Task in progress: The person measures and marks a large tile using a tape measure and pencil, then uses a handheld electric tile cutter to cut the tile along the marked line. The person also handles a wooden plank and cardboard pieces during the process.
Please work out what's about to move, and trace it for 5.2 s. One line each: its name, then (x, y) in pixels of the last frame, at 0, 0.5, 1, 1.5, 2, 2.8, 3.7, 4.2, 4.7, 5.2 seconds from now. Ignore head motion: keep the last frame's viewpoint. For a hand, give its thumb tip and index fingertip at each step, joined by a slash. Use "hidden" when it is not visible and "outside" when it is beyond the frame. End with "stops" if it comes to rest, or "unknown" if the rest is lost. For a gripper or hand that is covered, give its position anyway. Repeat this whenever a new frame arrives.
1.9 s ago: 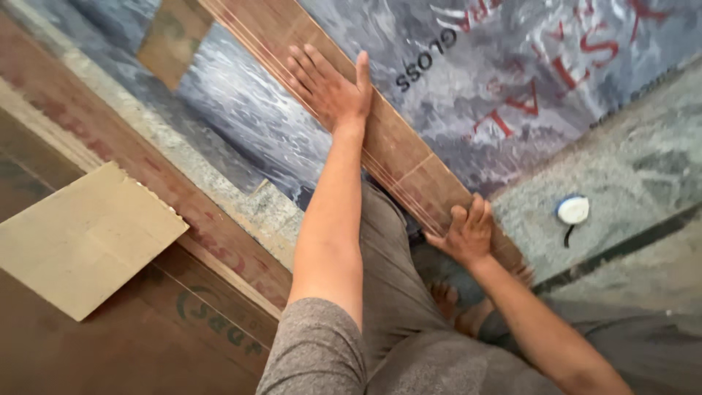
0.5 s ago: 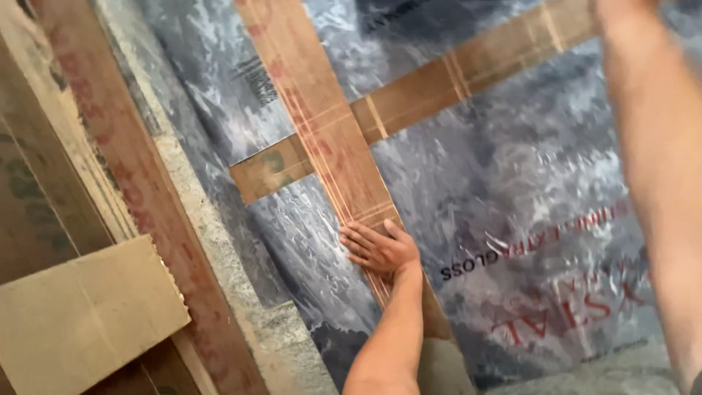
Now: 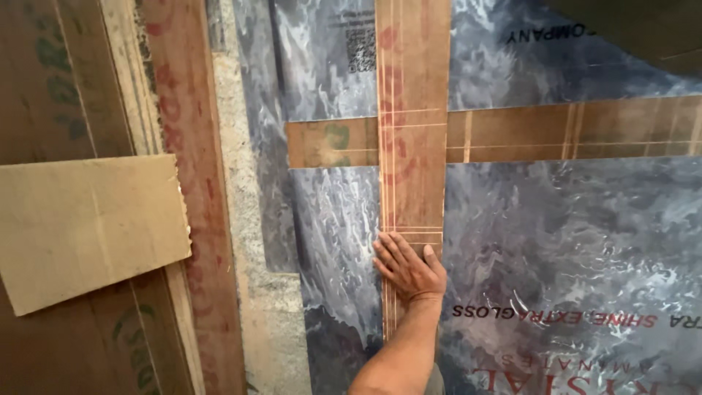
red electric tile cutter with blue blade: hidden (609, 40) outside outside outside outside outside (507, 371) (510, 329) (518, 261)
long wooden plank with red print: (414, 154) (416, 153) (416, 221) (420, 255) (420, 265) (416, 264) (418, 262) (418, 266) (417, 253) (418, 215)
left hand: (427, 245)/(390, 232) (424, 240)/(388, 225) (423, 233)/(392, 216) (424, 260)/(408, 233) (410, 262)/(400, 237) (414, 264)/(402, 239) (419, 267)/(405, 240) (420, 267)/(405, 240) (421, 267)/(406, 242) (427, 269)/(409, 241)

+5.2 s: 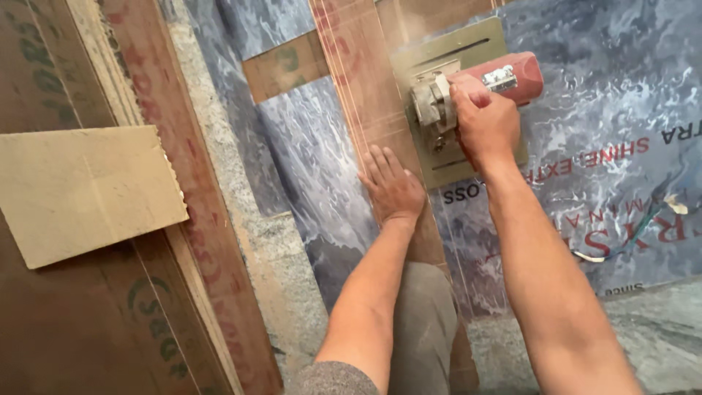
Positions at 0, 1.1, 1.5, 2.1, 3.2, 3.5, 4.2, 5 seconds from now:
red electric tile cutter with blue blade: (466, 93) outside (586, 30) (660, 58) (665, 65) stops
long wooden plank with red print: (367, 93) (354, 57) (351, 55) (350, 52) (359, 73) stops
left hand: (410, 173)/(384, 150) (409, 170)/(382, 145) (405, 169)/(380, 145) (400, 170)/(376, 146) (364, 194)/(327, 184) (338, 271)/(316, 269) (353, 304)/(351, 317) (379, 258)/(368, 246)
right hand: (455, 88)/(461, 104) outside (692, 53)/(621, 42) outside/(663, 90) (545, 340)/(556, 329) (571, 389)/(589, 375) outside (594, 389)/(614, 378)

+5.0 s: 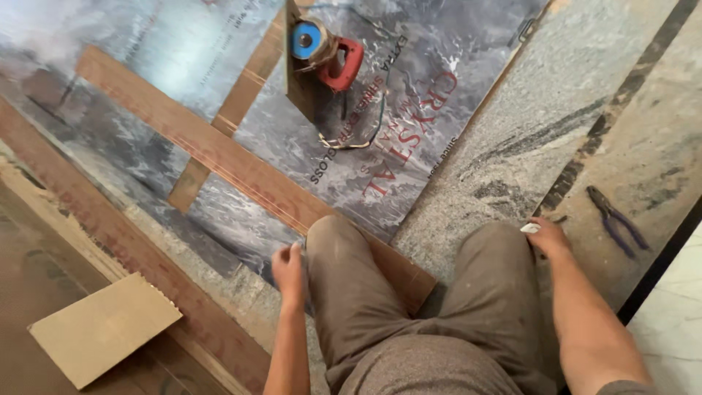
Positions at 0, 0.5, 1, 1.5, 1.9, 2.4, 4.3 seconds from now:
white tape measure: (531, 228) (541, 168) (456, 66) (471, 59) (478, 59) (471, 47) (451, 35)
left hand: (295, 244)/(291, 246) (391, 156)/(358, 199) (391, 176)/(349, 223) (403, 187)/(357, 229) (408, 187)/(360, 229) (402, 177)/(358, 219) (382, 151)/(348, 193)
right hand: (512, 225)/(521, 208) (532, 161)/(537, 165) (445, 86)/(458, 58) (445, 98)/(460, 50) (452, 101)/(466, 51) (445, 88)/(459, 40) unknown

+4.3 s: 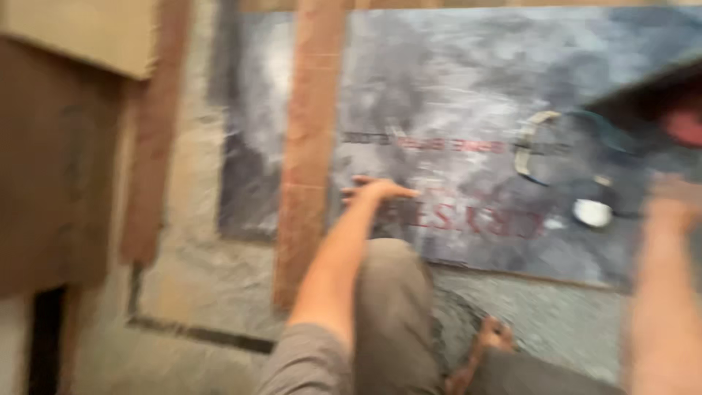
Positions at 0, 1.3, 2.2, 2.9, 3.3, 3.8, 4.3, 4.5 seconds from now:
white tape measure: (592, 213) (570, 251) (550, 258) (541, 262) (543, 271) (527, 281) (526, 283) (519, 284)
left hand: (418, 195)/(360, 179) (391, 223)/(354, 239) (446, 232)/(395, 227) (462, 251)/(418, 228) (498, 297)/(510, 266) (495, 297)/(505, 270) stops

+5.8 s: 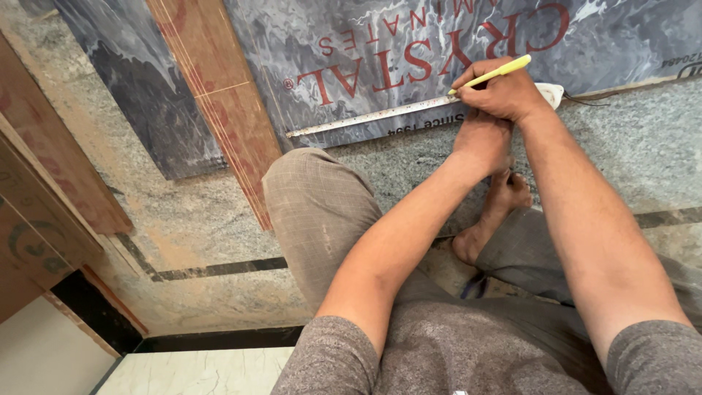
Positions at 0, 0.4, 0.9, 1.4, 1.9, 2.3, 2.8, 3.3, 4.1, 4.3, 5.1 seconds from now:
white tape measure: (548, 95) (549, 96) (548, 97) (547, 97) (548, 90) (527, 78) outside outside outside outside outside
yellow pen: (491, 75) (491, 76) (491, 75) (490, 75) (530, 67) (524, 96) outside outside outside outside outside
left hand: (506, 162)/(502, 119) (509, 164)/(502, 120) (507, 166)/(500, 122) (502, 165)/(499, 123) (503, 122)/(509, 89) (493, 129)/(504, 84) outside (376, 63)/(352, 65) outside outside outside
right hand: (461, 92)/(457, 87) (462, 93)/(457, 87) (461, 91)/(457, 85) (460, 90)/(456, 85) (491, 59)/(487, 56) (507, 85)/(510, 55) outside outside outside outside outside

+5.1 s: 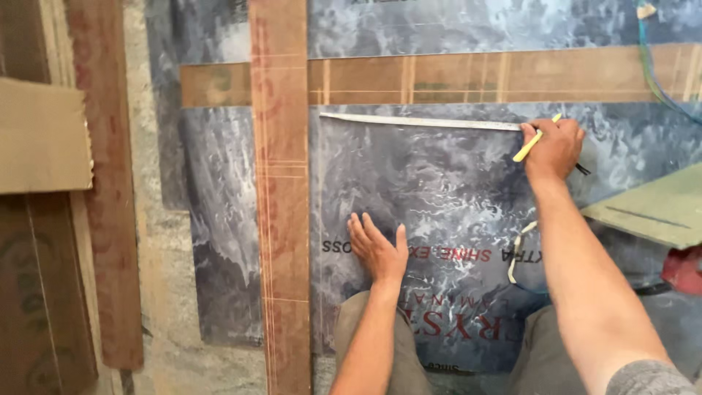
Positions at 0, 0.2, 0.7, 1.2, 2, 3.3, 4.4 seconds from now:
white tape measure: (542, 133) (568, 136) (466, 136) (457, 128) (545, 133) (557, 143) (558, 144)
yellow pen: (534, 140) (558, 146) (462, 145) (452, 137) (538, 142) (516, 117) (516, 119)
left hand: (402, 226)/(363, 213) (470, 202)/(447, 172) (401, 192)/(363, 187) (407, 190)/(368, 184) (503, 166)/(517, 136) (525, 174)/(521, 145) (527, 176)/(522, 148)
right hand: (524, 126)/(532, 124) (552, 131)/(556, 127) (449, 136)/(455, 133) (442, 128)/(448, 126) (527, 134)/(533, 129) (483, 124)/(481, 122) (483, 126)/(481, 122)

